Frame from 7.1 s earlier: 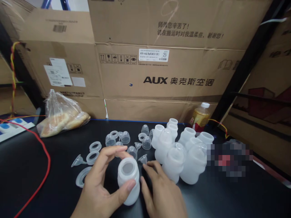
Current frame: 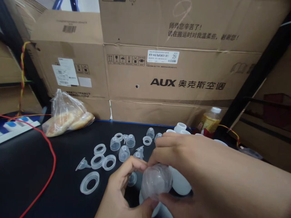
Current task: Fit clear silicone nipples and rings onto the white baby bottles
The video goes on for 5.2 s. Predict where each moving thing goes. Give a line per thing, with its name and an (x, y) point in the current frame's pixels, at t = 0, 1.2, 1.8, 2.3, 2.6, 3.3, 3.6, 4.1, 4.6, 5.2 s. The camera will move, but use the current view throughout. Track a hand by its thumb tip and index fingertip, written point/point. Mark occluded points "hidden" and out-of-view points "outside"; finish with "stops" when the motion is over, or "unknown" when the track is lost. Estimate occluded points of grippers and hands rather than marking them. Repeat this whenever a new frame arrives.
white baby bottle with ring: (150, 203) (154, 200) (154, 200) (154, 198) stops
clear silicone nipple: (155, 183) (155, 178) (156, 179) (156, 177) hidden hidden hidden hidden hidden hidden
left hand: (155, 195)/(148, 177) (162, 195)/(155, 174) (162, 188)/(155, 173) (161, 190)/(154, 171) (162, 194)/(155, 171) (162, 196)/(150, 173) stops

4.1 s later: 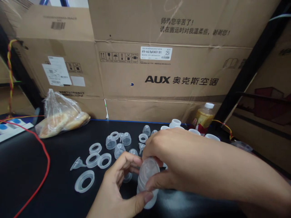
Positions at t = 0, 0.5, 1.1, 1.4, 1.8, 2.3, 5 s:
white baby bottle with ring: (147, 192) (148, 192) (148, 192) (147, 193) (146, 192) (147, 191) (152, 157)
clear domed bottle cap: (149, 171) (149, 171) (149, 173) (148, 173) (148, 172) (148, 172) (155, 143)
open white baby bottle: (194, 132) (194, 132) (194, 132) (194, 132) (194, 132) (194, 132) (191, 139)
left hand: (152, 190)/(141, 169) (153, 190)/(141, 169) (153, 191)/(142, 169) (153, 190)/(142, 169) (150, 188)/(142, 168) (150, 190)/(142, 168) (132, 161)/(134, 159)
right hand: (146, 185)/(156, 178) (146, 186)/(154, 179) (146, 194)/(155, 183) (144, 188)/(155, 178) (147, 192)/(158, 184) (147, 190)/(159, 186) (188, 131)/(185, 127)

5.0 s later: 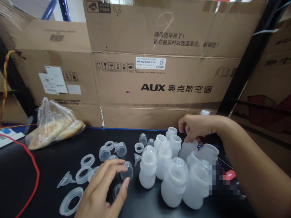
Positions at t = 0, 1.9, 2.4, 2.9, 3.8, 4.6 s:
open white baby bottle: (188, 149) hidden hidden hidden outside outside
clear screw ring: (94, 174) (94, 174) (94, 174) (94, 174) (96, 175) (105, 188)
left hand: (124, 177)/(127, 175) (111, 199)/(120, 191) (106, 199)/(120, 184) (108, 195)/(120, 180) (93, 181)/(95, 184) (107, 193)/(84, 175)

